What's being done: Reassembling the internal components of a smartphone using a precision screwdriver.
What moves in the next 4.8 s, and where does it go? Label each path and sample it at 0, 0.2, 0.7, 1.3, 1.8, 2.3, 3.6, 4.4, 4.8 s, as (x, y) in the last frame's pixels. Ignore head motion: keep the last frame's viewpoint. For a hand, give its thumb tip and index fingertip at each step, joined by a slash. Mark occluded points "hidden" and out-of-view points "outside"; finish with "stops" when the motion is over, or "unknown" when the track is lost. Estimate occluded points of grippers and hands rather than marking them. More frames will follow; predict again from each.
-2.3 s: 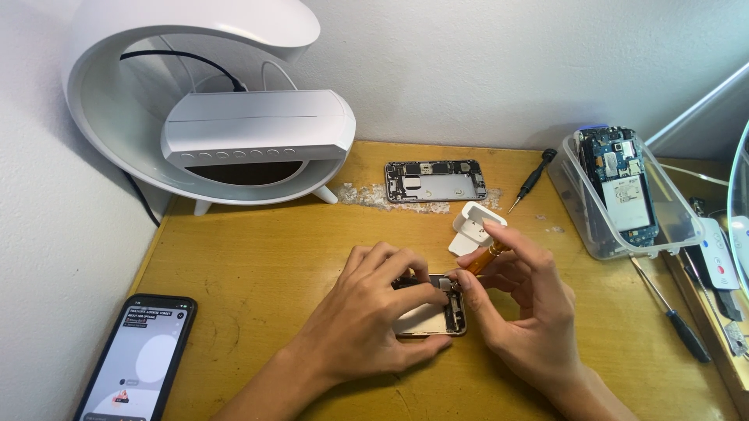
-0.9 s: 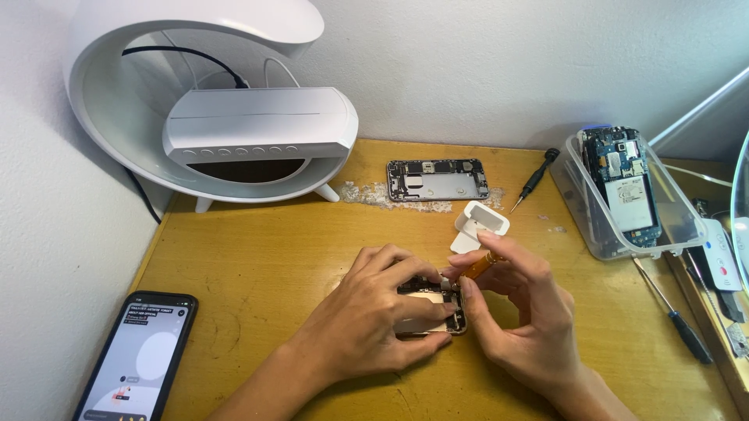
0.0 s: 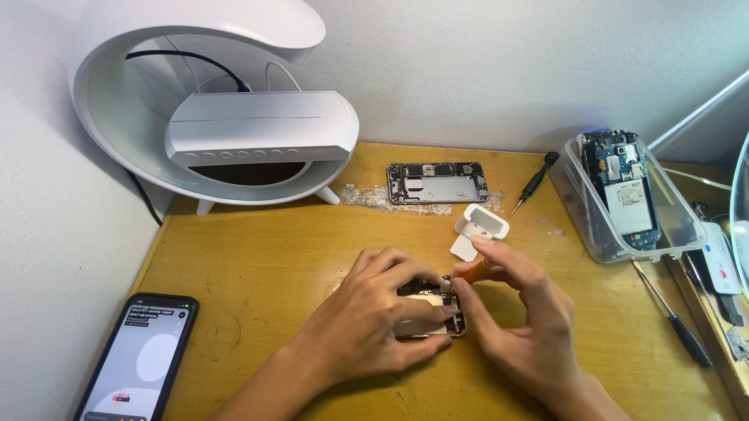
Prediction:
gold precision screwdriver: (473, 272) (471, 277) (472, 272) (479, 263) (486, 258) (485, 260) (485, 259) (474, 271) (477, 269)
right hand: (455, 288)/(481, 243) (447, 293)/(481, 254) (457, 293)/(479, 241) (458, 285)/(488, 227) (465, 280)/(497, 223) (464, 281)/(493, 224) (463, 282)/(495, 224) (456, 292)/(483, 240) (457, 290)/(487, 236)

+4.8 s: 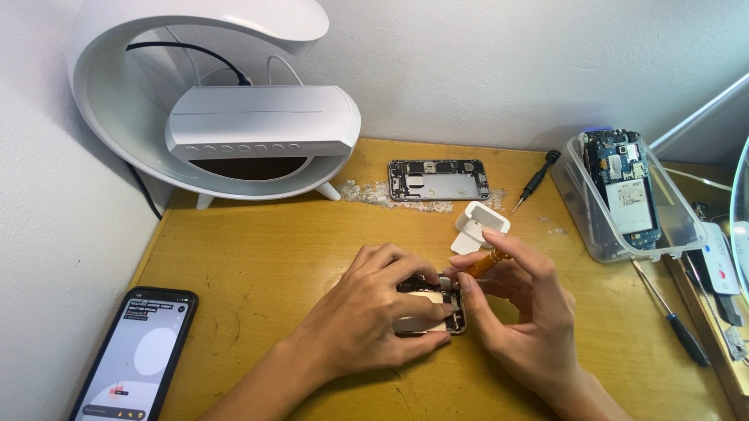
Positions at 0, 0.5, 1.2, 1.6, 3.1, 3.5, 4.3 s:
gold precision screwdriver: (480, 267) (484, 260) (475, 274) (473, 273) (489, 256) stops
left hand: (447, 337)/(443, 321) (448, 337)/(439, 324) (447, 336)/(444, 321) (447, 335)/(443, 321) (437, 297)/(441, 288) (437, 296)/(435, 291) (434, 297)/(435, 292)
right hand: (459, 288)/(490, 234) (463, 284)/(494, 228) (457, 296)/(480, 250) (459, 295)/(482, 245) (464, 277)/(495, 223) (468, 273)/(500, 223) (469, 272)/(503, 221)

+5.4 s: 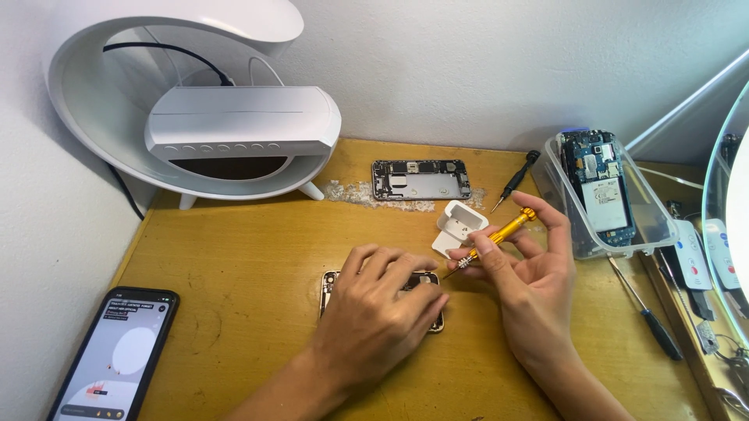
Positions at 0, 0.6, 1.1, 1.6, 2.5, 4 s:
gold precision screwdriver: (494, 239) (504, 235) (505, 244) (474, 305) (462, 317) (454, 319)
left hand: (448, 296)/(433, 290) (463, 300)/(448, 299) (456, 342)/(430, 274) (427, 338)/(421, 274) stops
right hand: (478, 243)/(514, 199) (486, 237)/(523, 196) (482, 250)/(532, 199) (448, 316)/(488, 274) (429, 317)/(478, 291) (438, 322)/(460, 284)

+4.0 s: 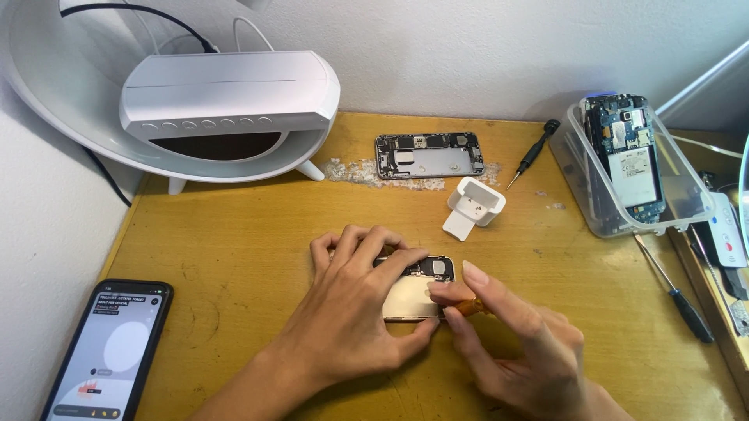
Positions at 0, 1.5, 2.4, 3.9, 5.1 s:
gold precision screwdriver: (467, 308) (464, 309) (471, 300) (476, 296) (530, 242)
left hand: (436, 327)/(428, 257) (436, 327)/(428, 259) (436, 328)/(427, 255) (435, 327)/(428, 256) (453, 363)/(461, 287)
right hand: (449, 310)/(474, 270) (446, 322)/(468, 281) (444, 306)/(477, 268) (452, 309)/(482, 261) (499, 247)/(554, 191)

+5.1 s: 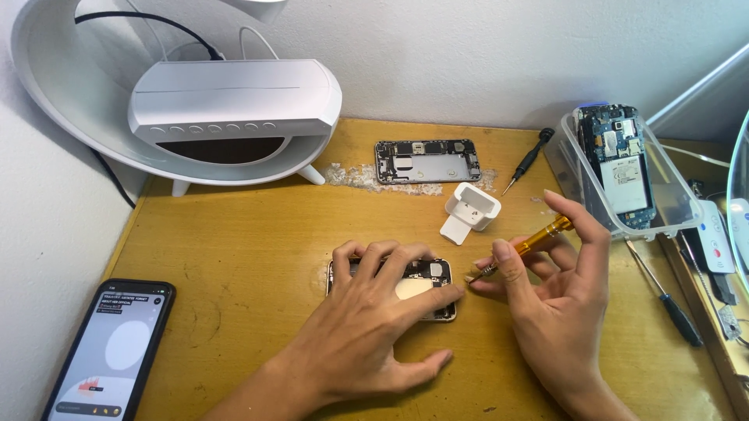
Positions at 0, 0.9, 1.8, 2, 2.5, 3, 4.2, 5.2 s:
gold precision screwdriver: (524, 247) (525, 247) (530, 247) (505, 275) (473, 297) (471, 299) (473, 298) (454, 311)
left hand: (449, 364)/(457, 290) (452, 358)/(464, 290) (452, 353)/(456, 268) (449, 345)/(438, 257) (442, 343)/(437, 262) (441, 345)/(436, 262) (441, 345)/(436, 265) (444, 332)/(438, 266)
right hand: (495, 251)/(547, 197) (495, 251)/(547, 198) (501, 249)/(557, 202) (473, 290)/(525, 240) (445, 313)/(484, 263) (440, 315)/(484, 264) (437, 312)/(487, 264) (439, 316)/(457, 287)

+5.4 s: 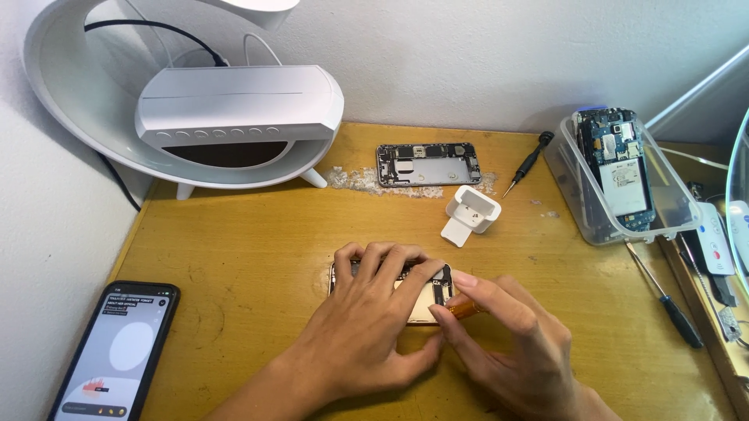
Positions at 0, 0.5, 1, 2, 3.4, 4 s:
gold precision screwdriver: (462, 309) (455, 314) (453, 316) (463, 312) (536, 242) (538, 242)
left hand: (445, 337)/(439, 269) (446, 338)/(439, 268) (447, 344)/(439, 271) (440, 331)/(424, 226) (449, 358)/(469, 273) (448, 360)/(471, 275)
right hand: (438, 310)/(465, 280) (437, 321)/(457, 291) (424, 326)/(459, 292) (433, 318)/(469, 285) (510, 244)/(564, 196) (511, 243)/(564, 198)

